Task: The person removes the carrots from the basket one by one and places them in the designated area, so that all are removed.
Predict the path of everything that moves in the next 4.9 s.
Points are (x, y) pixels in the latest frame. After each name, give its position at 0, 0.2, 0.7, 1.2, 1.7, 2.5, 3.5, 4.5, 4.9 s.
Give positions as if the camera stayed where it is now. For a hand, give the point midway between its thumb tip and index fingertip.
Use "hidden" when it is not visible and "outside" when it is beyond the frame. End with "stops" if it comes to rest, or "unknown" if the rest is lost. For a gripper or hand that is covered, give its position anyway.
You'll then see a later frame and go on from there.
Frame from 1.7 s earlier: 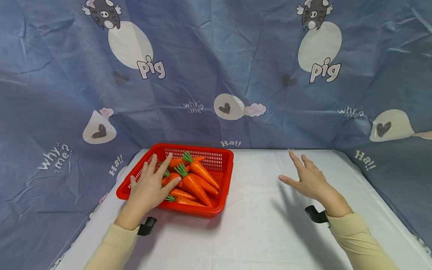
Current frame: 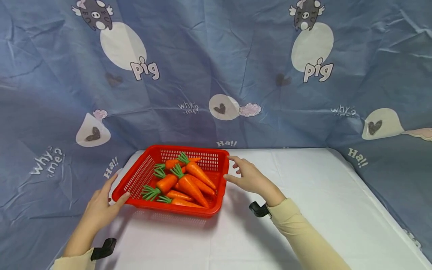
right hand: (221, 167) (215, 167) (205, 166) (194, 167) (187, 170) (181, 178) (182, 184) (182, 180) (181, 175)

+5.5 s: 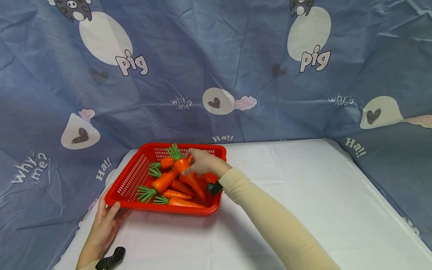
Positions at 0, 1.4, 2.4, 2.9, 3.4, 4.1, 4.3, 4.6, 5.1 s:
orange toy carrot with green top: (188, 175) (209, 156) (239, 153) (246, 162) (251, 170) stops
right hand: (179, 167) (202, 147) (235, 148) (242, 155) (247, 162) (249, 167) stops

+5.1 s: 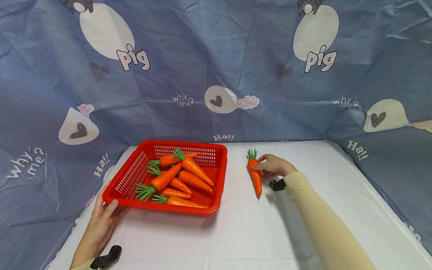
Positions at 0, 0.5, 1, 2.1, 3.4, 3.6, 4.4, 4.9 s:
orange toy carrot with green top: (255, 175) (255, 175) (238, 176) stops
right hand: (251, 166) (252, 164) (253, 158) (220, 148) (192, 157) (189, 158) (184, 164) (186, 165)

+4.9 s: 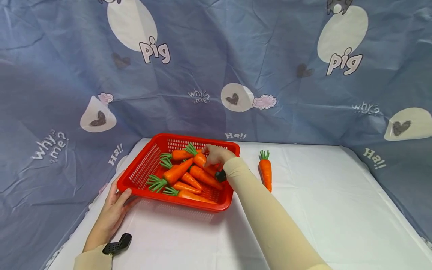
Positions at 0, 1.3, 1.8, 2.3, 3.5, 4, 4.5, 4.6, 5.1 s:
orange toy carrot with green top: (205, 164) (205, 159) (205, 154) (205, 154) (223, 150) (232, 150) (240, 151) (242, 150) (249, 151)
right hand: (198, 161) (197, 154) (198, 148) (200, 146) (220, 142) (228, 142) (236, 143) (238, 143) (244, 143)

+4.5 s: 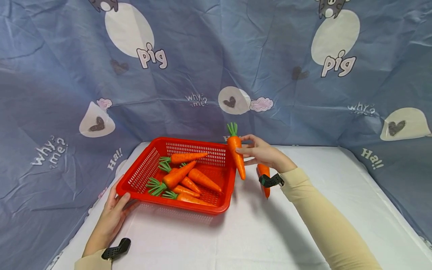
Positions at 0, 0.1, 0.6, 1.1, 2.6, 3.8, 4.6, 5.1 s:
orange toy carrot with green top: (238, 153) (240, 152) (247, 152) (255, 152) (272, 161) (282, 166) (281, 171) (280, 172)
right hand: (233, 145) (235, 145) (242, 145) (251, 145) (266, 154) (274, 160) (275, 165) (275, 168)

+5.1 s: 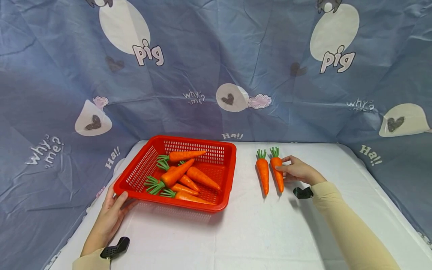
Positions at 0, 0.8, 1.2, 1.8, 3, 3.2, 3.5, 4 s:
right hand: (273, 166) (273, 166) (274, 165) (275, 161) (245, 148) (237, 149) (227, 150) (217, 151)

